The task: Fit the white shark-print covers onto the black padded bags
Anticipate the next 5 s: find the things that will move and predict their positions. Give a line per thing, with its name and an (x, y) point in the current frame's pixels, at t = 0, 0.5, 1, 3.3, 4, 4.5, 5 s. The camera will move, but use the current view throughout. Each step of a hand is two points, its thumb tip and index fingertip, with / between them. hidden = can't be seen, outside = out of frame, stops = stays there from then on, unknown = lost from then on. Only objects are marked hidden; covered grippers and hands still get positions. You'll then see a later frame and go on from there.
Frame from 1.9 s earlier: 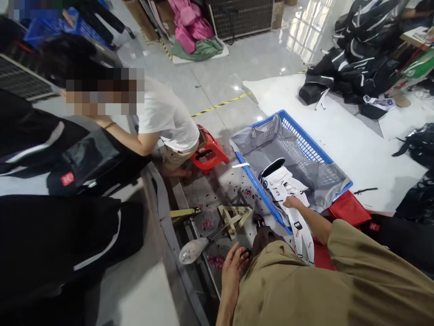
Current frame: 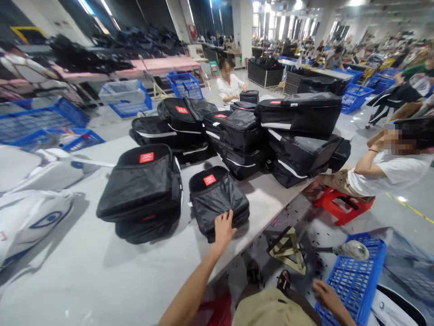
black padded bag with red label and white NEW YORK panel: (218, 199) (244, 243) (263, 205) (260, 217) (248, 218) (283, 219) (314, 270)
left hand: (232, 228)/(230, 211) (232, 304)/(249, 270) (242, 243)/(243, 229) (237, 211)/(231, 206) (225, 205)/(217, 203) unknown
right hand: (306, 270)/(304, 272) (263, 225)/(265, 223) (258, 226)/(263, 224) (292, 225)/(292, 239) (294, 231)/(289, 241) (289, 212)/(296, 193) (321, 248)/(322, 237)

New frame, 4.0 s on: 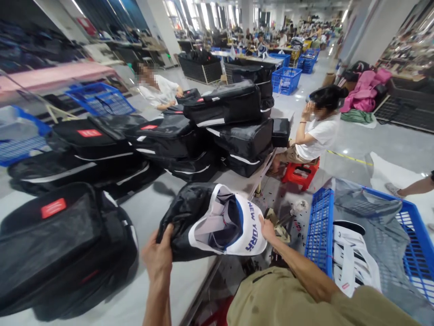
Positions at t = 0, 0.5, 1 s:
black padded bag with red label and white NEW YORK panel: (212, 222) (238, 209) (269, 239)
right hand: (262, 212)/(262, 223) (243, 200)/(243, 181) (268, 219)/(270, 209)

